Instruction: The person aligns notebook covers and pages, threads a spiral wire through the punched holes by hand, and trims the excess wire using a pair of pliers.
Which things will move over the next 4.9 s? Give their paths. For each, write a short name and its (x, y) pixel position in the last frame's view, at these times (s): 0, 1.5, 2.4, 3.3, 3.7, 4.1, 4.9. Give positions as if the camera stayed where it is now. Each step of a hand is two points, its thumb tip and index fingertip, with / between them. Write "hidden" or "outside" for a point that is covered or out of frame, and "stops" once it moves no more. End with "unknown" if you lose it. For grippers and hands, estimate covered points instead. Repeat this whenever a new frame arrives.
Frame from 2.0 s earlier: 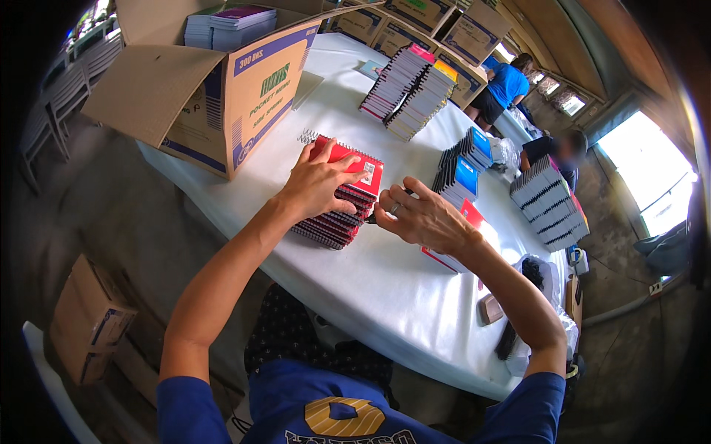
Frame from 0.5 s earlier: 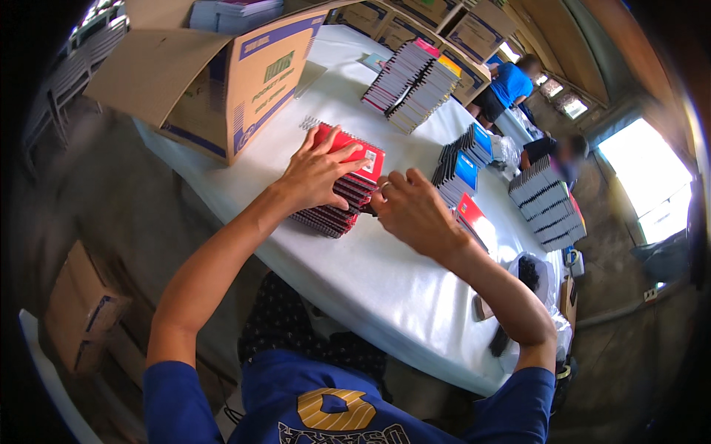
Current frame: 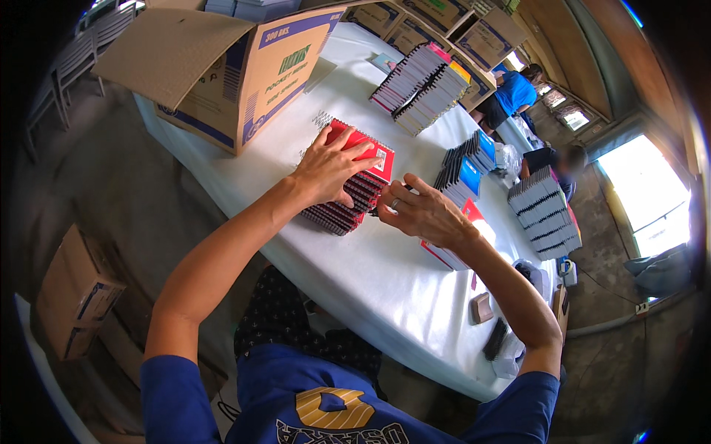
blue-handled pliers: (382, 212) hidden (369, 225) (367, 229) (366, 231) hidden hidden
left hand: (348, 205)/(380, 159) (345, 207)/(383, 162) (343, 210)/(380, 162) (344, 222)/(388, 182) (343, 217)/(386, 184) (347, 209)/(384, 190) (350, 211)/(381, 194)
right hand: (400, 213)/(392, 207) (389, 226)/(386, 219) (395, 243)/(393, 236) (382, 229)/(373, 225) (387, 239)/(382, 231) (377, 243)/(372, 236) (374, 237)/(362, 230)

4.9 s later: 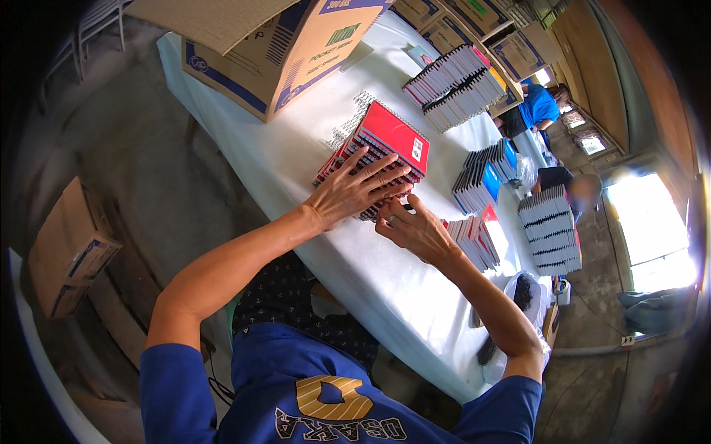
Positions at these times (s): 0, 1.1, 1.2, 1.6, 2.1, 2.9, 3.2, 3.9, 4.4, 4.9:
stack of red spiral notebooks: (377, 159) (376, 160) (376, 159) (377, 158) (375, 159) (366, 191) (364, 200) (369, 169) (365, 181) (370, 183)
left hand: (376, 198)/(411, 186) (370, 201)/(405, 191) (369, 200)/(405, 191) (370, 204)/(404, 189) (348, 217)/(313, 171) (349, 144)/(340, 170) (373, 152)/(351, 181) (375, 111)/(355, 118) (372, 200)/(378, 176) (378, 200)/(371, 175)
right hand: (396, 227)/(385, 219) (393, 230)/(386, 225) (393, 230)/(386, 225) (385, 239)/(389, 228) (412, 246)/(423, 228) (371, 220)/(364, 200) (376, 251)/(393, 238) (353, 223)/(368, 201) (423, 280)/(425, 273) (404, 298)/(422, 280)

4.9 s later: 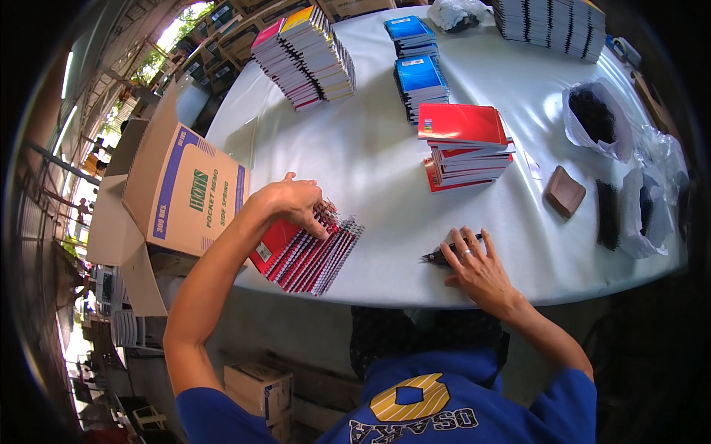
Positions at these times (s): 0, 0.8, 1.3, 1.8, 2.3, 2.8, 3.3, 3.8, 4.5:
blue-handled pliers: (448, 254) (328, 256) (328, 250) (331, 259) (334, 264) (336, 265) (342, 259) (346, 267) (349, 263)
left hand: (324, 244)/(319, 221) (331, 215)/(362, 181) (330, 213)/(364, 177) (326, 213)/(364, 181) (329, 219)/(370, 187) (328, 221)/(369, 189) (337, 223)/(375, 198) (336, 228)/(365, 217) (342, 230)/(373, 203)
right hand: (451, 272)/(448, 243) (343, 224)/(314, 269) (347, 222)/(324, 268) (348, 223)/(315, 271) (349, 233)/(319, 277) (348, 235)/(323, 280) (356, 234)/(336, 277) (356, 236)/(332, 279) (358, 233)/(340, 276)

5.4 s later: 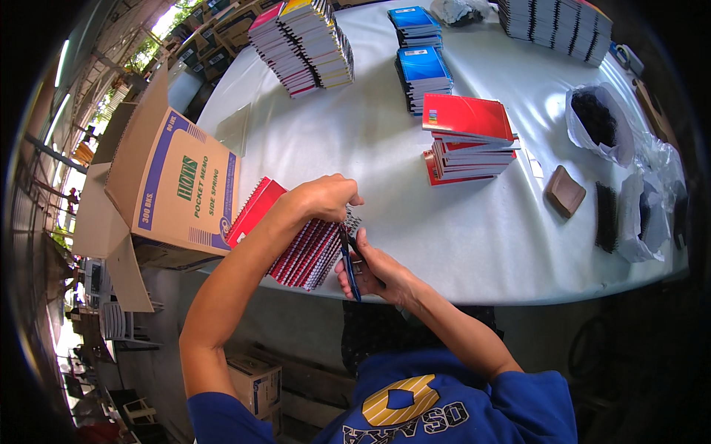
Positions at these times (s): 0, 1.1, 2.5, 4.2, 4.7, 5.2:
left hand: (341, 218)/(357, 200) (339, 218)/(356, 204) (341, 220)/(362, 210) (342, 222)/(360, 216) (341, 218)/(359, 210) (340, 219)/(362, 207)

